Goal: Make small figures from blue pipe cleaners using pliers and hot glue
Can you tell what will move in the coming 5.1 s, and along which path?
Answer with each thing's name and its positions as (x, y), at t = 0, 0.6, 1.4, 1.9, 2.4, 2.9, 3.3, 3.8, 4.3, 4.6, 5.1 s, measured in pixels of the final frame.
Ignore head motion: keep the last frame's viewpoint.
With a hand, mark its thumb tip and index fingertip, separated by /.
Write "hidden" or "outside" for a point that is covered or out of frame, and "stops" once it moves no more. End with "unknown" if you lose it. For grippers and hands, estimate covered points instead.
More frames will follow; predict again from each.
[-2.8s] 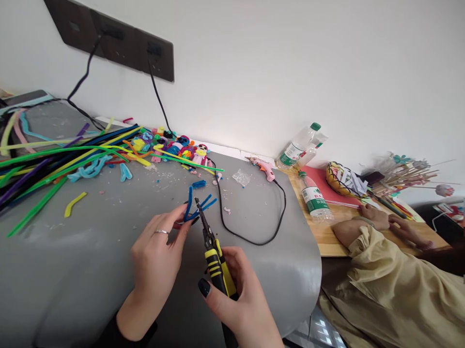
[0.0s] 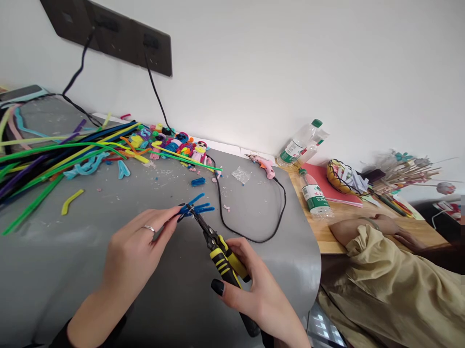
left hand: (173, 216)/(186, 213) (176, 212)/(189, 209) (178, 212)/(188, 213) (181, 213)/(189, 217) (181, 216)/(193, 221) (182, 214)/(192, 214) (181, 215)/(189, 212) (184, 215)/(191, 219) (185, 217)/(189, 212) (181, 207)/(187, 214) (179, 211)/(185, 235)
right hand: (218, 288)/(219, 255) (218, 288)/(220, 255) (208, 287)/(216, 252) (209, 283)/(216, 250) (208, 283)/(215, 250) (210, 277)/(216, 249) (211, 274)/(217, 248) (210, 276)/(216, 248) (212, 277)/(218, 248) stops

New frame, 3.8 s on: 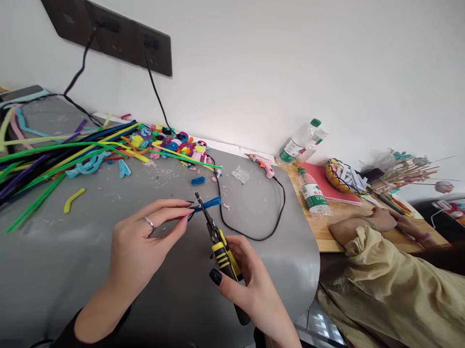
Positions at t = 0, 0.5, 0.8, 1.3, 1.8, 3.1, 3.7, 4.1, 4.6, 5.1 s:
left hand: (185, 213)/(192, 217) (185, 214)/(190, 210) (182, 205)/(187, 212) (180, 209)/(185, 232) (184, 204)/(187, 229) (195, 200)/(189, 217) (191, 199)/(187, 214) (196, 203)/(192, 212) (194, 205)/(191, 212) (187, 206)/(190, 216)
right hand: (210, 272)/(216, 245) (212, 273)/(218, 245) (212, 274)/(218, 244) (211, 276)/(217, 242) (213, 278)/(219, 243) (210, 278)/(219, 239) (212, 279)/(218, 240) (212, 276)/(220, 239) (213, 280)/(218, 242) (213, 281)/(218, 241)

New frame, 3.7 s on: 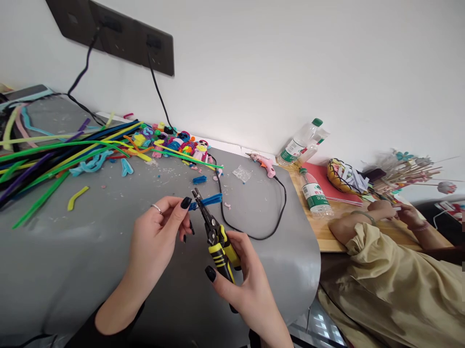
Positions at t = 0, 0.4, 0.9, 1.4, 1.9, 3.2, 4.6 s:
folded dark blue pipe cleaner: (205, 202) (207, 200) (207, 202) (206, 202) (206, 204) (202, 204) (195, 207)
left hand: (193, 197)/(189, 212) (197, 201)/(194, 210) (196, 203)/(193, 210) (189, 204)/(192, 214) (197, 206)/(192, 219) (191, 207)/(191, 228) (182, 201)/(171, 231)

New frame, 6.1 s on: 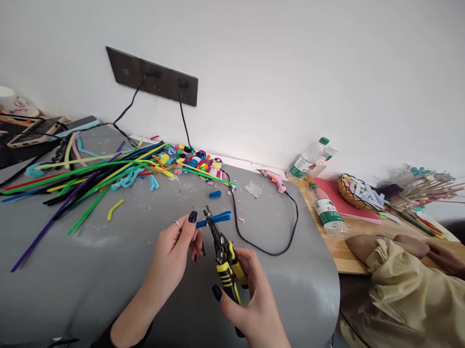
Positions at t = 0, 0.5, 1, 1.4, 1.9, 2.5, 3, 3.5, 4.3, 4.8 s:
yellow and black pliers: (227, 269) (227, 267) (227, 266) (227, 267) (227, 267) (227, 269) (231, 269) (217, 234) (214, 208) (214, 208)
folded dark blue pipe cleaner: (214, 218) (213, 217) (213, 217) (213, 217) (214, 219) (215, 218) (203, 215) (195, 200) (234, 163) (230, 170)
left hand: (202, 214)/(191, 241) (200, 214)/(190, 240) (200, 213)/(190, 241) (201, 213)/(191, 242) (201, 213)/(190, 243) (205, 216)/(203, 238) (195, 213)/(194, 236) (179, 204)/(183, 208) (226, 157)/(227, 166) (226, 167)/(231, 168)
right hand: (222, 292)/(228, 255) (221, 291)/(228, 254) (221, 291)/(228, 254) (220, 291)/(228, 254) (221, 292)/(227, 255) (221, 294)/(227, 258) (222, 290)/(231, 255) (225, 254)/(229, 226) (237, 163)/(235, 162) (235, 172)/(232, 173)

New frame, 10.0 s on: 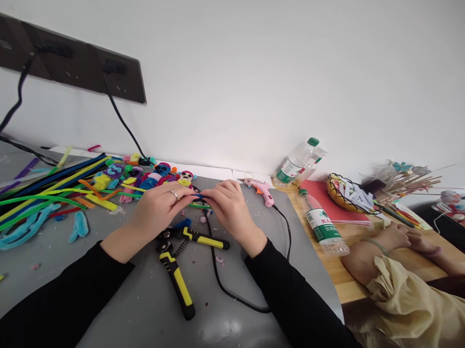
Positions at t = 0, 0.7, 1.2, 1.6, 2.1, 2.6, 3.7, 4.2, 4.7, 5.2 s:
yellow and black pliers: (178, 255) (178, 255) (178, 255) (178, 255) (178, 255) (178, 255) (209, 188) (210, 196) (213, 196) (223, 188)
folded dark blue pipe cleaner: (199, 195) (196, 193) (201, 196) (199, 192) (201, 195) (165, 157) (171, 162) (176, 168) (180, 166) (180, 166)
left hand: (193, 194)/(195, 196) (192, 194)/(198, 192) (194, 193)/(197, 196) (192, 191)/(199, 190) (196, 196)/(201, 195) (160, 167)/(160, 161) (164, 165)/(171, 164) (168, 170)/(177, 169) stops
right hand: (205, 196)/(197, 196) (209, 195)/(198, 191) (211, 194)/(201, 197) (210, 192)/(202, 192) (214, 192)/(205, 196) (157, 280)/(188, 245) (207, 206)/(208, 180) (206, 213)/(207, 189) (211, 209)/(208, 197) (217, 202)/(219, 183)

